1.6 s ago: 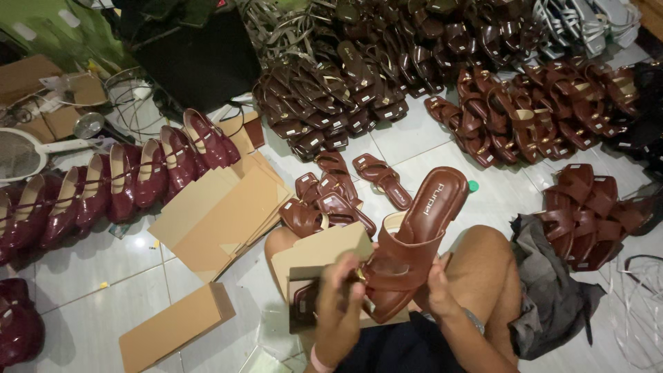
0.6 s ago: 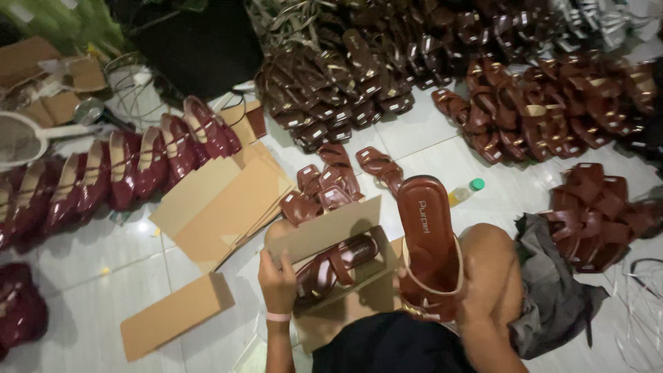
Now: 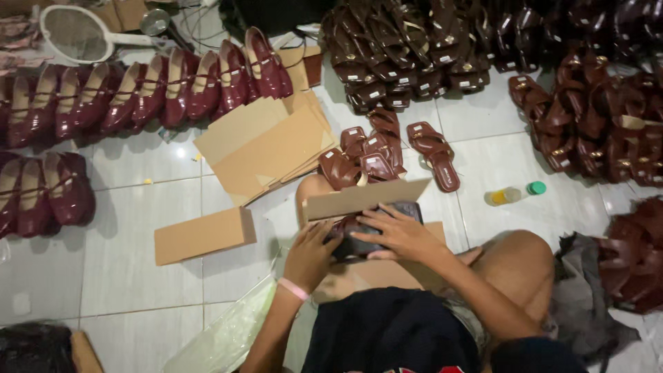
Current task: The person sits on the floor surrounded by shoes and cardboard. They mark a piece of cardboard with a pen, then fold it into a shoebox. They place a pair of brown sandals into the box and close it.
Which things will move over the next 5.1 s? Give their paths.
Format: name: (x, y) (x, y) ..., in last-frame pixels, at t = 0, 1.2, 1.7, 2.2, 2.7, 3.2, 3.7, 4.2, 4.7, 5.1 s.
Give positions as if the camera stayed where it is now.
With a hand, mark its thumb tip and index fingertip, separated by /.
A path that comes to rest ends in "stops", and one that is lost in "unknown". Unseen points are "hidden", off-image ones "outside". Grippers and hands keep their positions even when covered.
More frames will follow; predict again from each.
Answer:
brown sandal: (375, 230) (372, 236) (368, 234) (368, 234) (365, 236) (361, 236) (360, 237) hidden hidden hidden
left hand: (336, 260)/(341, 234) (328, 267)/(339, 254) (339, 268)/(343, 255) (340, 262)/(330, 262) (329, 259)/(324, 256) (328, 247)/(305, 221) (327, 245)/(309, 213) (326, 253)/(337, 232) (356, 250)/(361, 236) (375, 234)/(382, 228)
right hand: (371, 258)/(353, 231) (413, 245)/(395, 223) (397, 243)/(389, 217) (398, 240)/(390, 214) (398, 240)/(391, 214) (382, 233)/(379, 211) (349, 209)/(330, 182) (396, 249)/(366, 231) (390, 251)/(373, 230) (382, 242)/(368, 232)

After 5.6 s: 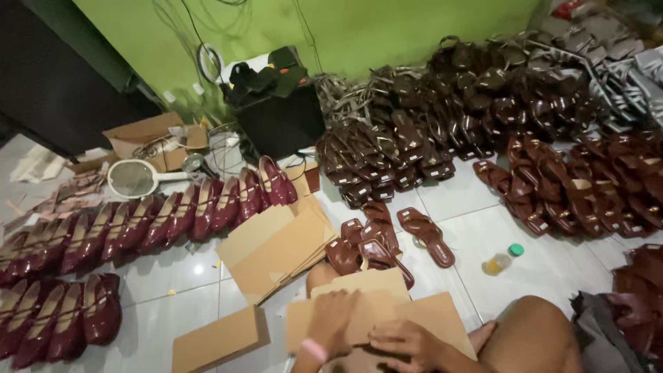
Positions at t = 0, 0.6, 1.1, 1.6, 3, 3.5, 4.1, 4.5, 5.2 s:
cardboard shoebox: (350, 326) (235, 359) stops
cardboard shoebox: (430, 323) (373, 325) (373, 322) (370, 296) (377, 325) (369, 318) (372, 320) (363, 318) (350, 338)
left hand: (352, 322)/(359, 299) (290, 369)/(291, 333) outside/(364, 355) outside/(334, 324) (350, 356)/(352, 339) (347, 346)/(348, 319) (355, 343)/(344, 330) (323, 337)/(309, 316) (311, 329)/(312, 335)
right hand: (385, 355)/(375, 341) (408, 292)/(409, 282) (401, 292)/(397, 282) (432, 336)/(433, 304) (430, 326)/(429, 293) (407, 335)/(400, 305) (408, 316)/(412, 287) (411, 327)/(417, 312) (355, 260)/(352, 243)

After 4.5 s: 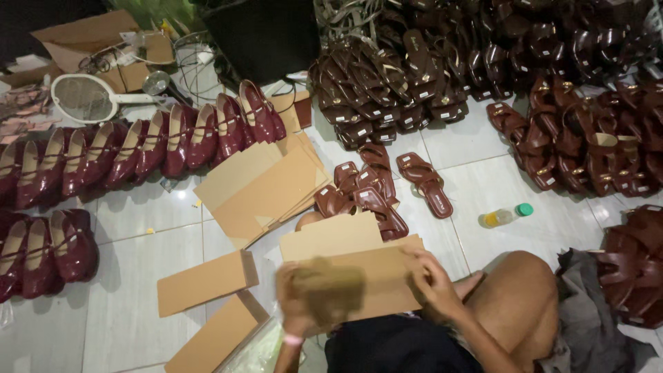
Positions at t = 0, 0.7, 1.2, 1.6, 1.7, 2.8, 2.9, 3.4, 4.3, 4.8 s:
cardboard shoebox: (360, 283) (341, 297) (349, 294) (338, 270) (320, 284) stops
brown sandal: hidden hidden (377, 179) (445, 161) (421, 224) (413, 229) (410, 229) (405, 230) (414, 236) (410, 230)
brown sandal: (334, 202) (334, 202) (374, 160) (412, 172) (393, 249) (405, 310) (415, 300) (418, 291) (439, 303) (451, 283)
left hand: (312, 286)/(297, 264) (299, 274)/(299, 278) (304, 269)/(298, 265) (295, 249)/(276, 240) (303, 256)/(282, 238) (365, 279)/(371, 251) (358, 278)/(369, 253) (357, 279)/(356, 254) (370, 284)/(367, 266) (354, 259)/(367, 241)
right hand: (402, 277)/(410, 262) (349, 208)/(346, 187) (364, 183)/(376, 168) (442, 185)/(441, 184) (423, 253)/(420, 252) (425, 311)/(420, 311) (429, 308)/(429, 310) (447, 292)/(455, 300) (428, 289)/(436, 296) (478, 283)/(490, 288)

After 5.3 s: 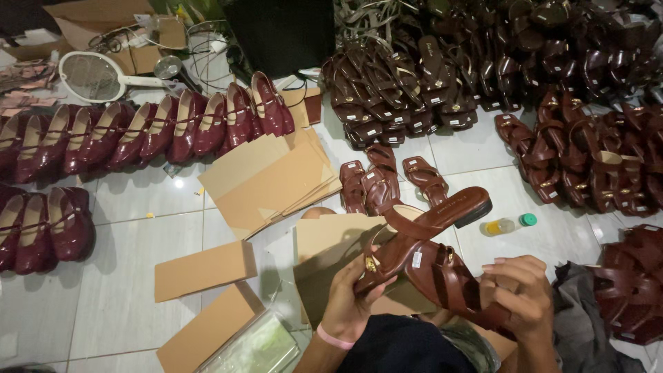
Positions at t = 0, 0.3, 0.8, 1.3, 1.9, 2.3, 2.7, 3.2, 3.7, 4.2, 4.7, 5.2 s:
brown sandal: (420, 240) (414, 239) (366, 255) (347, 281) (336, 281) stops
brown sandal: (456, 285) (459, 286) (470, 281) (469, 289) (421, 290) (430, 282) (457, 290) (468, 300) (445, 286) (431, 292) (436, 281) (442, 281)
left hand: (359, 260)/(375, 248) (350, 262)/(358, 248) (320, 302)/(332, 284) (326, 297)/(328, 271) (400, 296)/(402, 253) (411, 296)/(411, 252) (423, 293)/(428, 255) (409, 273)/(416, 250) (397, 273)/(403, 244) (393, 271)/(406, 259) (369, 260)/(378, 254) (378, 272)/(386, 262)
right hand: (479, 286)/(495, 293) (487, 280)/(502, 300) (509, 273)/(512, 304) (518, 281)/(521, 313) (459, 273)/(474, 274) (475, 264)/(473, 244) (523, 278)/(524, 266) (540, 301)/(551, 291) (490, 280)/(510, 251) (452, 293)/(452, 253) (478, 289)/(513, 250) (506, 261)/(501, 242)

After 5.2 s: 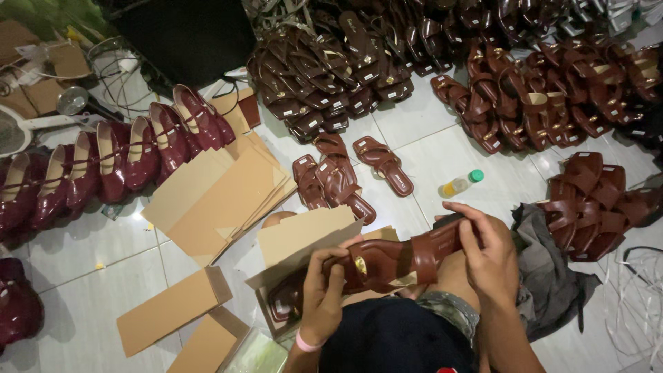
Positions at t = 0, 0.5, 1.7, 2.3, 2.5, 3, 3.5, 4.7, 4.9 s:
cardboard shoebox: (304, 278) (304, 278) (304, 278) (304, 278) (304, 278) (313, 278) (319, 268) stops
brown sandal: (402, 259) (412, 245) (430, 238) (417, 234) (397, 237) (330, 276) (330, 274) stops
left hand: (340, 267)/(346, 254) (341, 251)/(349, 236) (374, 288)/(376, 268) (364, 280)/(350, 256) (343, 269)/(332, 247) (301, 309)/(296, 283) (295, 300)/(298, 288) (304, 316)/(306, 308) (302, 313)/(295, 302)
right hand: (456, 224)/(449, 206) (452, 248)/(450, 205) (469, 211)/(415, 198) (466, 229)/(413, 200) (390, 271)/(379, 222) (325, 305)/(304, 276) (369, 267)/(354, 259) (358, 276)/(343, 255) (359, 273)/(344, 252)

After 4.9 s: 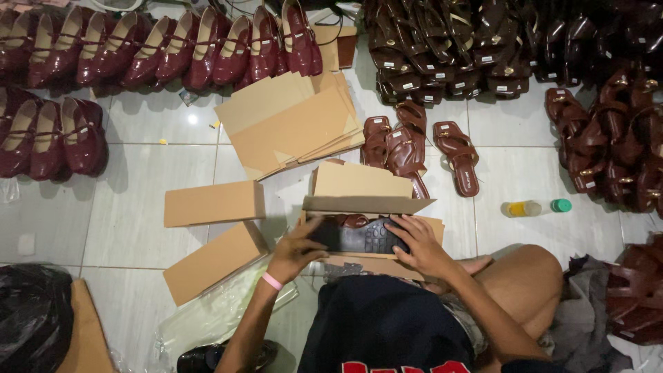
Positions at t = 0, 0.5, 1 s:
left hand: (326, 260)/(323, 248) (323, 248)/(297, 242) (328, 250)/(307, 216)
right hand: (392, 249)/(386, 224) (392, 250)/(387, 224) (346, 211)/(344, 169)

